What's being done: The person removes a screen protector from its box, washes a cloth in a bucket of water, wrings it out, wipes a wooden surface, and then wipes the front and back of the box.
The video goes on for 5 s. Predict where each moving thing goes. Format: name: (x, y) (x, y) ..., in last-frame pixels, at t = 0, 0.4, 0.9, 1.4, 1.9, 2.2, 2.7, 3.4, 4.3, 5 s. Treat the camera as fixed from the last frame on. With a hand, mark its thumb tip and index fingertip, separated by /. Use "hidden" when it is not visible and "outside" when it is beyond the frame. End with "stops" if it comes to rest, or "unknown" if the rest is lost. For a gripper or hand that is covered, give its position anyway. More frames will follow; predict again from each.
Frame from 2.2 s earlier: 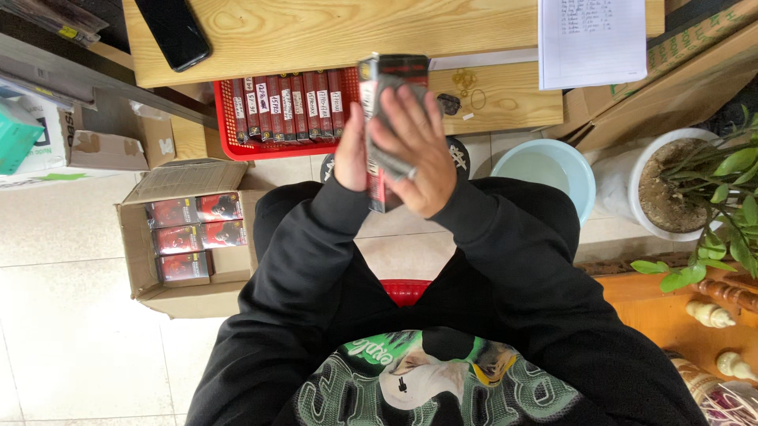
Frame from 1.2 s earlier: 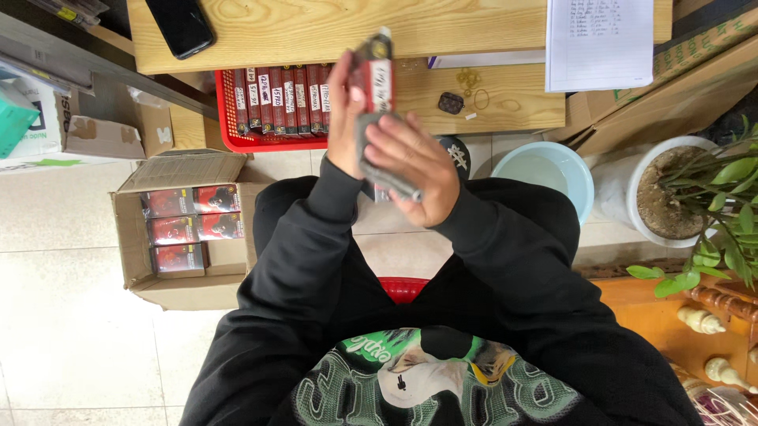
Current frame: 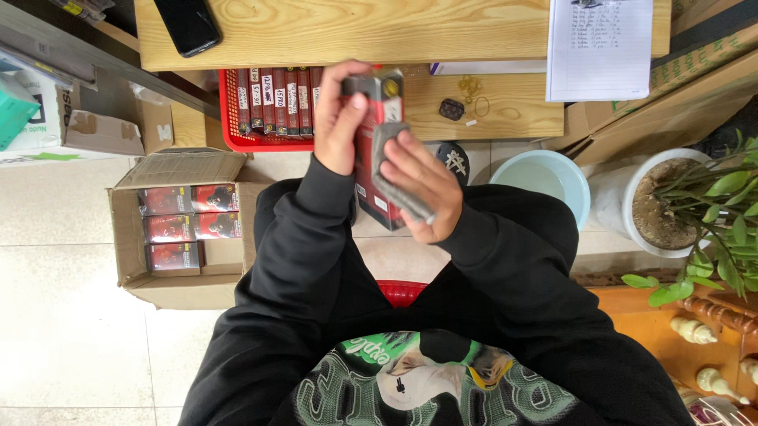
red screen protector box: (374, 148) (401, 178) (370, 100) (362, 107) (369, 116) (401, 169) (366, 123) (388, 179) (416, 162) (437, 141)
gray cloth: (393, 172) (461, 114) (434, 140) (427, 143) (373, 157) (412, 128) (462, 105) (399, 130) (455, 124) (480, 104)
left hand: (363, 103)/(366, 75) (414, 131)/(405, 112) (329, 76)/(317, 68) (298, 76)/(324, 46) (316, 75)/(350, 55) (394, 115)/(416, 98) (314, 72)/(349, 52) (376, 110)/(405, 91) (428, 173)/(416, 115) (437, 185)/(438, 137)
right hand: (410, 213)/(388, 170) (474, 130)/(453, 89) (450, 116)/(432, 134) (441, 122)/(416, 118) (361, 218)/(341, 175) (405, 163)/(408, 111) (490, 121)/(458, 86) (388, 183)/(389, 130) (482, 163)/(437, 116) (500, 115)/(470, 89)

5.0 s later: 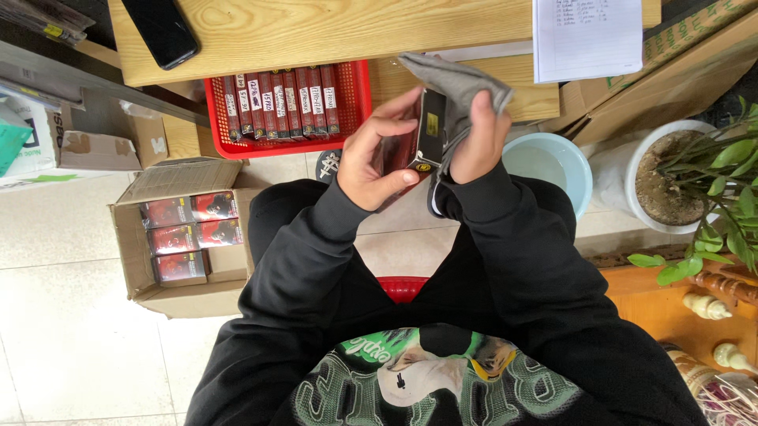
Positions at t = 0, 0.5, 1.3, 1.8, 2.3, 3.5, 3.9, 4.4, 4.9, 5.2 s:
red screen protector box: (415, 136) (387, 131) (333, 112) (372, 163) (407, 162) (332, 113) (312, 87) (345, 95) (395, 168) (411, 168)
gray cloth: (456, 95) (429, 113) (368, 179) (371, 125) (414, 93) (378, 134) (414, 124) (365, 145) (393, 119) (438, 95)
left hand: (417, 181)/(416, 131) (424, 174)/(401, 124) (303, 69)/(304, 73) (338, 93)/(352, 99) (408, 135)/(400, 104) (294, 100)/(307, 112) (277, 67)/(276, 64) (311, 76)/(326, 55) (371, 135)/(386, 85) (417, 141)/(405, 101)
right hand: (477, 104)/(446, 79) (440, 133)/(409, 91) (395, 212)/(362, 171) (378, 157)/(365, 117) (419, 109)/(402, 83) (375, 197)/(349, 144) (443, 126)/(429, 128) (377, 173)/(354, 143) (401, 147)/(381, 111) (466, 99)/(423, 76)

